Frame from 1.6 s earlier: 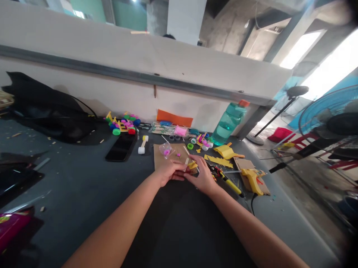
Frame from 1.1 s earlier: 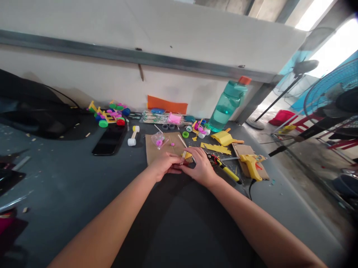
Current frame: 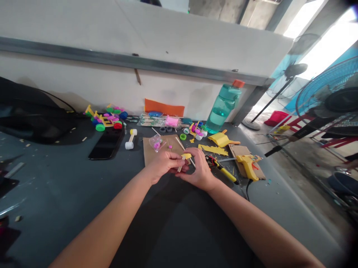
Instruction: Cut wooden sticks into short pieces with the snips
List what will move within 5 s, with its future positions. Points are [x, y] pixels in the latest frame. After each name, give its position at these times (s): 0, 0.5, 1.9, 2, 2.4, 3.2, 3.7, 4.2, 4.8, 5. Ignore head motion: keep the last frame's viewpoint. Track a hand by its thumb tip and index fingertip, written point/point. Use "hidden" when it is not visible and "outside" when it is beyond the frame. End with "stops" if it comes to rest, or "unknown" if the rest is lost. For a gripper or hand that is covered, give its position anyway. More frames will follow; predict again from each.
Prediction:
snips with yellow, red and black handles: [215, 162] [215, 162] [209, 168] [210, 171] [204, 179] [201, 181] stops
short wooden stick: [181, 166] [182, 164] [182, 151] [182, 152] stops
small yellow rectangular piece: [186, 156] [188, 159] [195, 157] stops
left hand: [188, 161]/[189, 162] [189, 162]/[189, 164] [184, 154]/[186, 152] [184, 155]/[187, 154] [183, 157]/[188, 152] [181, 157]/[187, 153] stops
right hand: [177, 174]/[184, 153] [178, 172]/[182, 156] [214, 186]/[220, 164] [212, 187]/[216, 168] [209, 194]/[208, 177] [207, 199]/[208, 188] [205, 199]/[207, 189] [204, 197]/[208, 189] stops

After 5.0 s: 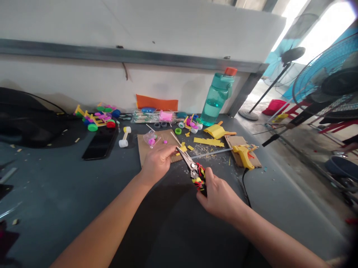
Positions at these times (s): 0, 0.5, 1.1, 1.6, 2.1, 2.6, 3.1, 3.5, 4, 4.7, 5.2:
snips with yellow, red and black handles: [196, 173] [194, 172] [195, 171] [204, 165] [203, 166] [203, 166] [203, 166] [203, 165] [203, 165] [206, 162] [208, 161]
short wooden stick: [176, 148] [176, 147] [177, 148] [175, 151] [166, 148] [166, 149] [165, 149] [166, 150] [167, 150] [193, 165] [197, 173]
left hand: [171, 152]/[181, 148] [173, 151]/[181, 149] [176, 152]/[182, 152] [180, 148]/[180, 148] [168, 148]/[169, 149] [167, 149]/[170, 149] [167, 149]/[168, 149] [168, 150]/[170, 151] [168, 150]/[169, 152] [196, 169]/[198, 170] [197, 176]/[201, 177]
right hand: [201, 190]/[204, 182] [199, 188]/[203, 180] [199, 189]/[204, 181] [204, 181]/[207, 173] [204, 181]/[207, 172] [204, 182]/[207, 172] [204, 182]/[206, 171] [204, 182]/[206, 171] [204, 182]/[206, 171] [206, 171]/[211, 158] [200, 175]/[198, 174]

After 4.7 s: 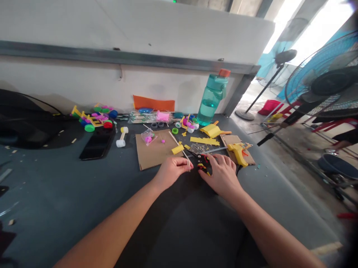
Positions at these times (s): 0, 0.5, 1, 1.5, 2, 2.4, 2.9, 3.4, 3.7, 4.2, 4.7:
short wooden stick: [189, 164] [193, 172] hidden hidden hidden hidden hidden [197, 178] [197, 177] [196, 177] [194, 172]
left hand: [192, 167]/[194, 168] [194, 174]/[197, 175] [194, 175]/[196, 178] [191, 174]/[195, 179] [193, 175]/[194, 178] [193, 176]/[193, 179] [194, 175]/[193, 179] [198, 181]/[203, 185] [199, 182]/[201, 185] [199, 178]/[200, 184] [198, 180]/[198, 177]
right hand: [202, 170]/[207, 157] [196, 173]/[194, 172] [196, 173]/[193, 173] [197, 172]/[195, 173] [195, 172]/[194, 172] [196, 173]/[194, 173] [197, 173]/[194, 173] [199, 177]/[200, 177] [198, 176]/[199, 175] [199, 174]/[199, 172] [197, 173]/[195, 174]

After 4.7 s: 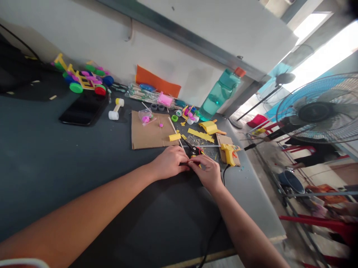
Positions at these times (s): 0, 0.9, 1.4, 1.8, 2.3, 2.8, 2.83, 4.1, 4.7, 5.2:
snips with yellow, red and black handles: [195, 151] [195, 151] [195, 151] [195, 151] [197, 154] [198, 155] [199, 155] [190, 160] [192, 160] [193, 160]
short wooden stick: [189, 161] hidden hidden hidden [176, 143] [170, 140] [170, 140] [172, 140] stops
left hand: [190, 169]/[191, 167] [188, 167]/[187, 168] [187, 167]/[189, 168] [186, 168]/[194, 164] [181, 146]/[183, 148] [173, 141]/[175, 140] [173, 141]/[175, 140] [173, 142]/[173, 146] [178, 141]/[180, 142] [179, 143]/[179, 145]
right hand: [191, 162]/[189, 163] [189, 164]/[186, 164] [188, 164]/[185, 165] [189, 164]/[186, 166] [194, 161]/[206, 146] [200, 167]/[205, 154] [199, 167]/[204, 153] [192, 170]/[194, 159] [194, 168]/[196, 159] [194, 169]/[196, 161]

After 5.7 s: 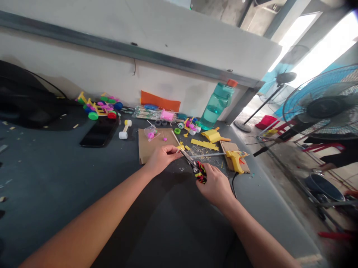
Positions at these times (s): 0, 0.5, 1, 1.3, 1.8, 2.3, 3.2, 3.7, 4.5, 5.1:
snips with yellow, red and black handles: [199, 170] [199, 170] [199, 170] [199, 169] [202, 167] [203, 167] [211, 164] [203, 165] [201, 167] [201, 167]
short wooden stick: [178, 151] [178, 151] [178, 152] [177, 150] [176, 163] [178, 164] [170, 143] [176, 143] [179, 146] [179, 146]
left hand: [182, 154]/[182, 154] [182, 153]/[182, 156] [183, 154]/[180, 155] [180, 150]/[181, 150] [168, 144]/[162, 139] [179, 165]/[178, 164] [177, 144]/[176, 144] [180, 143]/[180, 147] [182, 148]/[182, 149] [183, 148]/[182, 149]
right hand: [200, 179]/[201, 168] [201, 180]/[202, 169] [200, 179]/[201, 168] [201, 178]/[202, 168] [203, 176]/[204, 166] [204, 176]/[204, 164] [205, 169]/[209, 155] [201, 172]/[204, 168] stops

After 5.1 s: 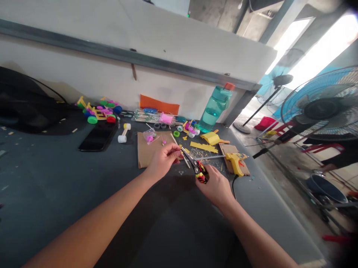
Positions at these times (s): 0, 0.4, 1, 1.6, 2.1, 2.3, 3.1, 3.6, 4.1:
left hand: [182, 152]/[181, 152] [182, 152]/[181, 153] [181, 155]/[182, 158] [180, 153]/[182, 159] [180, 153]/[177, 159] [179, 153]/[175, 160] [180, 157]/[178, 160] stops

